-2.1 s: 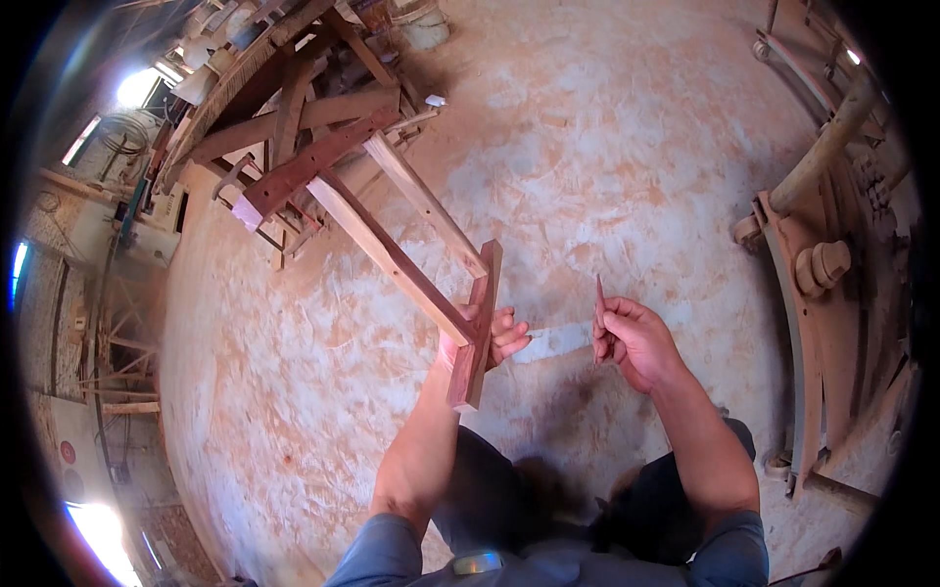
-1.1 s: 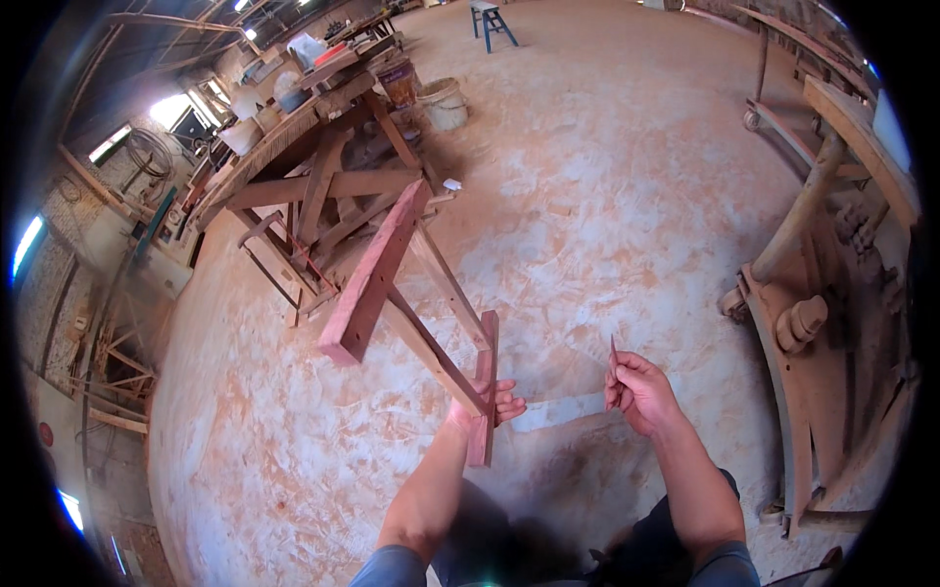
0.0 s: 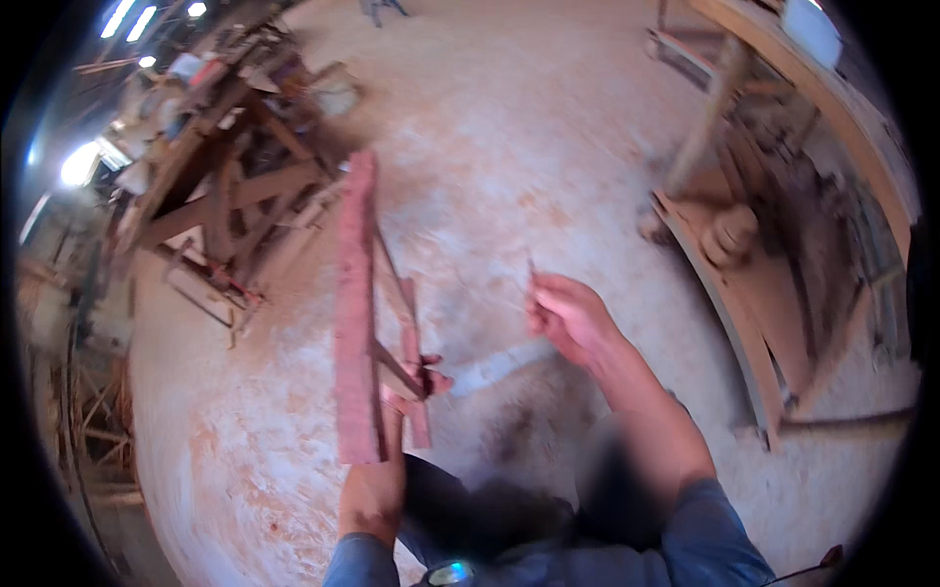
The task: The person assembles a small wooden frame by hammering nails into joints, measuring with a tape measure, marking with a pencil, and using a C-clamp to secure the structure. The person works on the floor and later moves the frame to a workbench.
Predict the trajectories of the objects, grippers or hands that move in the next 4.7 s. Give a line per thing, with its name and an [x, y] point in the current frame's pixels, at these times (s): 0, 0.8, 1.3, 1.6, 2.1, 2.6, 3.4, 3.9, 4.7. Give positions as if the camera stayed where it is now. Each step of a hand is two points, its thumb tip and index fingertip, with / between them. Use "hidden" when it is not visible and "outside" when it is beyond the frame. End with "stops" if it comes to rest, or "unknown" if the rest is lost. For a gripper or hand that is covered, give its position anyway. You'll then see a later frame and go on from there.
reddish wooden frame: [379, 323] [441, 320] [468, 330] [477, 331] [484, 330] [481, 323] [491, 319] [509, 344] [500, 346]
small pointed wooden wedge: [532, 279] [533, 266] [555, 258] [571, 258] [579, 261] [582, 260] [623, 242] [648, 243] [652, 237]
left hand: [410, 371]/[434, 361] [424, 375]/[440, 372] [426, 378]/[447, 378] [420, 371]/[429, 365] [416, 362]/[420, 364] [415, 355]/[417, 357] [414, 343]/[378, 319] [412, 350]/[366, 332] [411, 349]/[389, 320]
right hand: [538, 290]/[524, 287] [537, 282]/[531, 286] [553, 273]/[547, 278] [572, 271]/[565, 279] [580, 269]/[571, 278] [579, 270]/[573, 276] [624, 248]/[615, 253] [657, 242]/[649, 253] [665, 242]/[653, 246]

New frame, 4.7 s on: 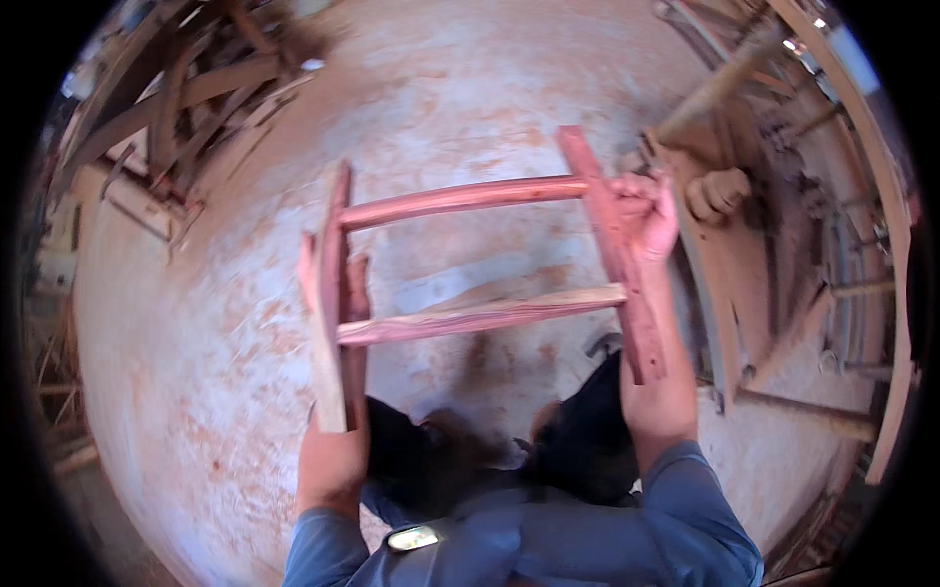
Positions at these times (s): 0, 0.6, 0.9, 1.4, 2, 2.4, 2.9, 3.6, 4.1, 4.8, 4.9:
reddish wooden frame: [473, 255] [471, 257] [465, 255] [464, 255] [460, 256] [457, 254] [465, 252] [441, 236] [463, 234] [448, 248] [445, 252]
small pointed wooden wedge: [655, 164] [634, 155] [616, 146] [599, 150] [578, 156] [575, 158] [570, 151] [556, 156] [555, 174] [554, 193] [551, 197]
left hand: [362, 254]/[339, 218] [338, 253]/[307, 233] [334, 253]/[299, 235] [339, 251]/[305, 232] [345, 251]/[319, 236] [351, 251]/[326, 237] [355, 250]/[334, 233] [369, 255]/[369, 262] [371, 256]/[356, 266] [340, 256]/[324, 258] [335, 258]/[318, 255]
right hand: [667, 173]/[656, 174] [638, 168]/[623, 146] [622, 169]/[609, 143] [612, 170]/[605, 152] [590, 173]/[590, 155] [586, 173]/[585, 158] [589, 167]/[575, 157] [576, 167]/[560, 165] [585, 172]/[574, 172] [564, 199]/[552, 192] [562, 202]/[553, 198]

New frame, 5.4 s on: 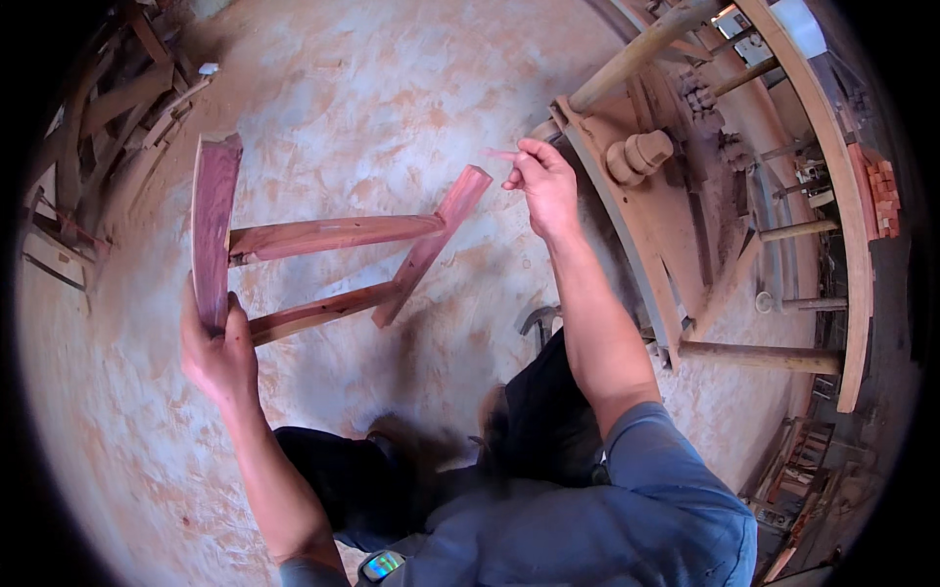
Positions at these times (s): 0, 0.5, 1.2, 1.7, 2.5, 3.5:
small pointed wooden wedge: [504, 156] [474, 193] [469, 198] stops
right hand: [521, 151]/[514, 147] [482, 186]/[477, 180] [478, 191]/[474, 184] [479, 195]/[473, 185] [486, 202]/[478, 196] [479, 202]/[470, 197]

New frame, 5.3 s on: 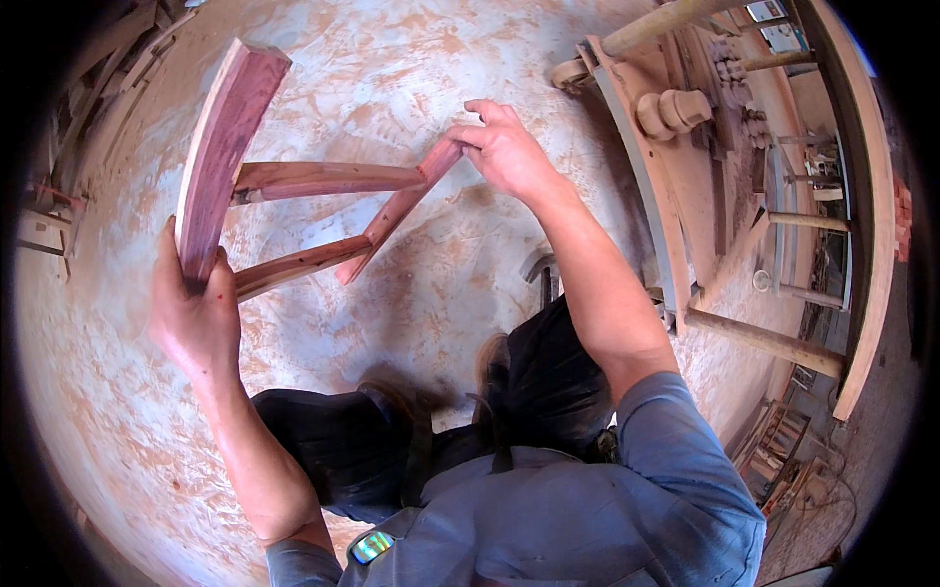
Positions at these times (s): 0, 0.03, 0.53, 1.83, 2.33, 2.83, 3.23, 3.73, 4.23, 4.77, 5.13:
reddish wooden frame: [311, 217] [310, 218] [308, 226] hidden hidden [878, 230] [874, 244] stops
small pointed wooden wedge: [463, 123] [461, 124] [447, 135] [895, 343] [865, 427] [870, 408] [862, 355] [855, 337] stops
right hand: [472, 143]/[452, 133] [470, 145]/[450, 136] [469, 161]/[446, 161] [858, 373]/[859, 368] [850, 434]/[846, 423] [857, 419]/[845, 412] [849, 355]/[844, 351] [838, 342]/[836, 334] [858, 429]/[842, 435] unknown

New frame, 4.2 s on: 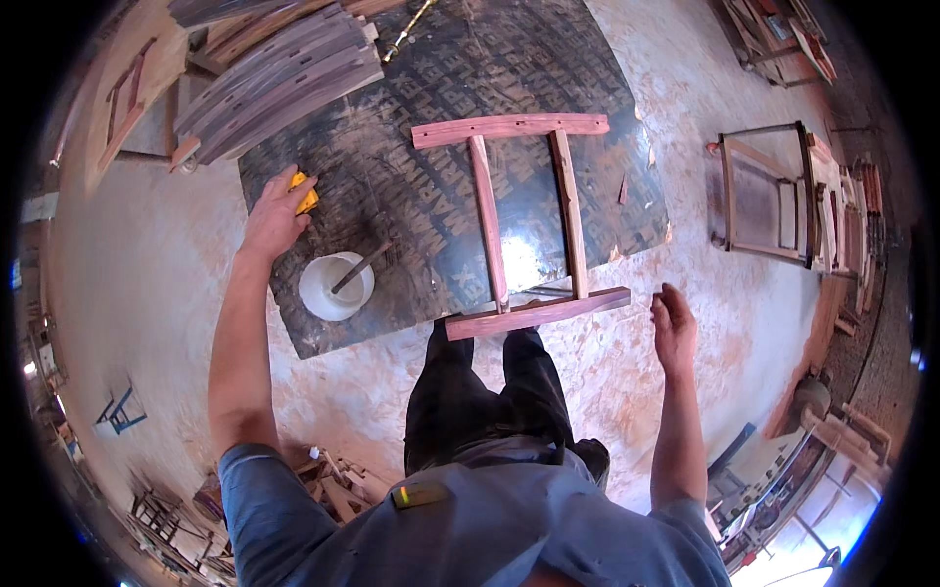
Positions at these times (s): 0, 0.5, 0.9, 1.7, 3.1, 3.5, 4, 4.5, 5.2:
yellow tape measure: [303, 192] [360, 340] [546, 408] [645, 429] [646, 360] [643, 348] stops
left hand: [303, 220]/[314, 178] [323, 346]/[336, 293] [533, 396]/[542, 382] [431, 192]/[437, 194] [442, 333]/[433, 308] stops
right hand: [657, 302]/[663, 287] [509, 430]/[523, 364] [528, 436]/[546, 367] [636, 407]/[634, 416] [642, 328]/[639, 332] [642, 319]/[639, 322] stops

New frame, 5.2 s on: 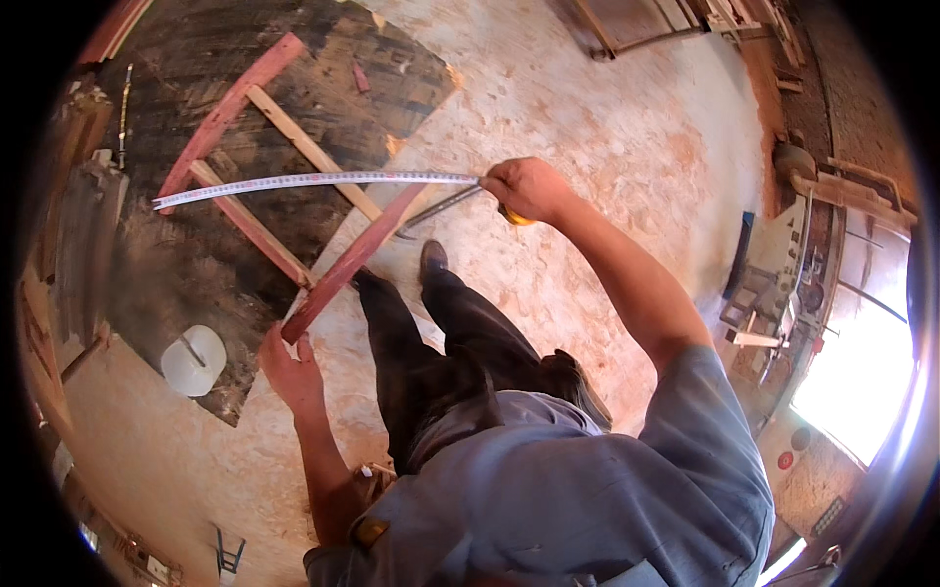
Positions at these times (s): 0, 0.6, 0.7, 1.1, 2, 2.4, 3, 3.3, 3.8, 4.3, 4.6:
small pointed wooden wedge: [360, 76] [360, 76] [360, 76] [360, 76] [381, 68] [291, 108] [234, 334] [244, 350] [196, 408] [201, 389] [192, 386]
yellow tape measure: [515, 214] [494, 289] [467, 312] [368, 391] [152, 318] [140, 332] stops
dark glue applicator stick: [191, 349] [191, 349] [191, 349] [191, 349] [191, 349] [191, 349] [191, 349] [191, 349] [191, 349] [185, 377] [185, 375]
left hand: [301, 336]/[278, 322] [416, 329]/[390, 295] [429, 322]/[416, 284] [347, 380]/[348, 336] [158, 315]/[134, 308] [179, 388]/[169, 373] [265, 353]/[264, 339] [268, 361]/[277, 352] [213, 416]/[219, 410] [214, 402]/[218, 395] [206, 400]/[208, 393]
right hand: [487, 186]/[496, 189] [467, 250]/[462, 267] [438, 272]/[431, 288] [344, 365]/[325, 343] [391, 82]/[402, 76] [311, 125]/[310, 136] [258, 337]/[258, 339] [269, 354]/[265, 354] [192, 317]/[203, 286] [199, 377]/[192, 370] [197, 376]/[198, 369]

